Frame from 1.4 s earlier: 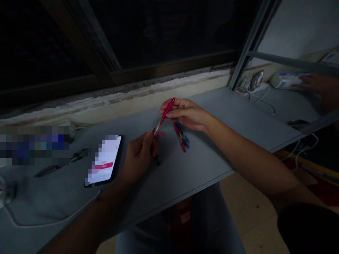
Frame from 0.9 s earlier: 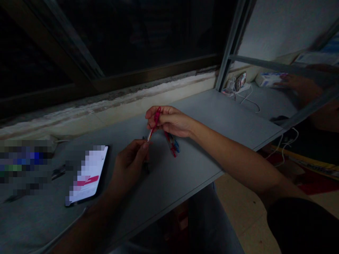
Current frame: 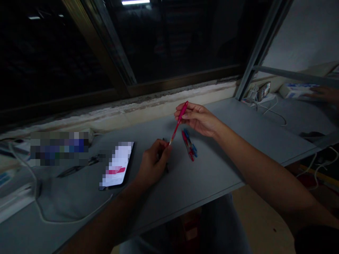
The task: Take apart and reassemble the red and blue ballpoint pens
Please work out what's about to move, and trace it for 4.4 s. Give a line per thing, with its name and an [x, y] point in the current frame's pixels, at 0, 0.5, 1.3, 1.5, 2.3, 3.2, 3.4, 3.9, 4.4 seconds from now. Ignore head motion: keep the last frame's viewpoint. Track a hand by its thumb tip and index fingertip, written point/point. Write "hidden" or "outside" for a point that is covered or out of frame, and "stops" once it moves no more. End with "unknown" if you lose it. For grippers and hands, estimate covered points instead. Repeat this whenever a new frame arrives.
red ballpoint pen: [177, 125] [175, 128] [173, 134] [169, 134] [173, 140] [180, 147] stops
left hand: [170, 146]/[168, 152] [169, 144]/[167, 148] [168, 144]/[165, 146] [166, 142]/[163, 145] [171, 146]/[168, 151] [189, 169]/[187, 164] [191, 172]/[189, 162] [186, 168]/[189, 162] [185, 168]/[188, 162]
right hand: [181, 117]/[177, 109] [178, 121]/[176, 115] [172, 121]/[184, 129] [173, 123]/[178, 125] [172, 124]/[187, 131] [171, 130]/[185, 137] [170, 133]/[183, 138] [169, 134]/[184, 138] [171, 132]/[184, 138]

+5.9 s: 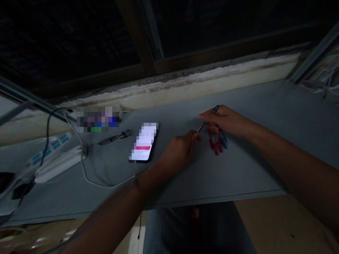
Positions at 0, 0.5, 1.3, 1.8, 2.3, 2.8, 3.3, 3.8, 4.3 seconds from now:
black ballpoint pen: [204, 123] [198, 122] [208, 117] [204, 115] [204, 112] [198, 123] stops
left hand: [197, 135]/[200, 140] [192, 131]/[194, 134] [198, 134]/[201, 139] [196, 132]/[197, 139] [194, 129]/[196, 136] [196, 132]/[195, 136] [196, 131]/[195, 137] [197, 131]/[195, 136] [194, 130]/[193, 134]
right hand: [196, 117]/[213, 126] [203, 113]/[207, 112] [214, 110]/[217, 102] [219, 102]/[218, 95] [215, 97]/[215, 93] [200, 111]/[212, 119] [206, 110]/[206, 109] [205, 113]/[214, 120] [204, 115]/[219, 123]

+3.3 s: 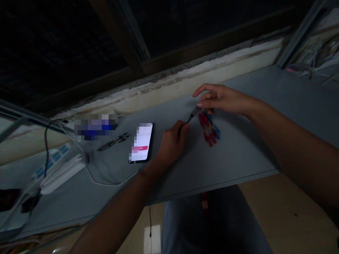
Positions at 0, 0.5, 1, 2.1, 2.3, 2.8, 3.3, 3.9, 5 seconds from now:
black ballpoint pen: [190, 119] [193, 120] [191, 119] [194, 128] [194, 130] [195, 132] hidden hidden [185, 129]
blue ballpoint pen: [213, 126] [213, 126] [213, 126] [213, 126] [213, 126] [213, 126] [213, 126] [213, 126] [199, 133]
left hand: [188, 127]/[189, 132] [190, 127]/[189, 132] [187, 126]/[187, 130] [207, 152]/[204, 146] [206, 150]/[201, 147] [207, 152]/[203, 147] [204, 147]/[204, 145] [205, 148]/[207, 144] [197, 141]/[195, 139]
right hand: [195, 106]/[196, 104] [194, 108]/[205, 114] [194, 110]/[210, 117] [191, 113]/[202, 119] [190, 117]/[203, 122] [191, 125]/[198, 126] [190, 127]/[195, 131] [188, 128]/[199, 135] [196, 133]/[191, 121]

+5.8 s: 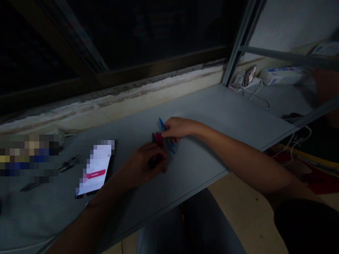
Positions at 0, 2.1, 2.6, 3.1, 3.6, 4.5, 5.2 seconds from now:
blue ballpoint pen: [167, 136] hidden hidden [152, 134] [150, 132] [152, 133] [152, 133]

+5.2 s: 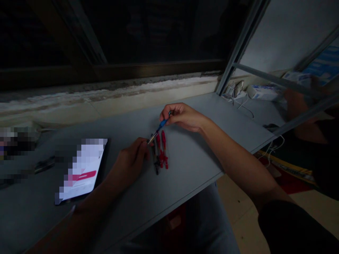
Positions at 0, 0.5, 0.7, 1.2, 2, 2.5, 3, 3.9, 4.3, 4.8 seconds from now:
blue ballpoint pen: [156, 133] [156, 130] [158, 129] [156, 130] [150, 135] [152, 137] [159, 149] [160, 148] [160, 148] [158, 146]
left hand: [147, 143]/[150, 151] [149, 147]/[151, 150] [149, 147]/[152, 150] [149, 147]/[152, 149] [146, 143]/[147, 149] [146, 145]/[149, 148] [171, 179]/[167, 169] [173, 179]/[169, 171] [173, 177]/[168, 172] [172, 174]/[168, 170]
right hand: [165, 126]/[165, 119] [161, 120]/[160, 114] [162, 112]/[164, 109] [159, 117]/[162, 115] [157, 125]/[162, 125] [157, 125]/[170, 132] [153, 130]/[165, 135] [151, 131]/[165, 136] [151, 131]/[164, 137] [151, 137]/[165, 139]

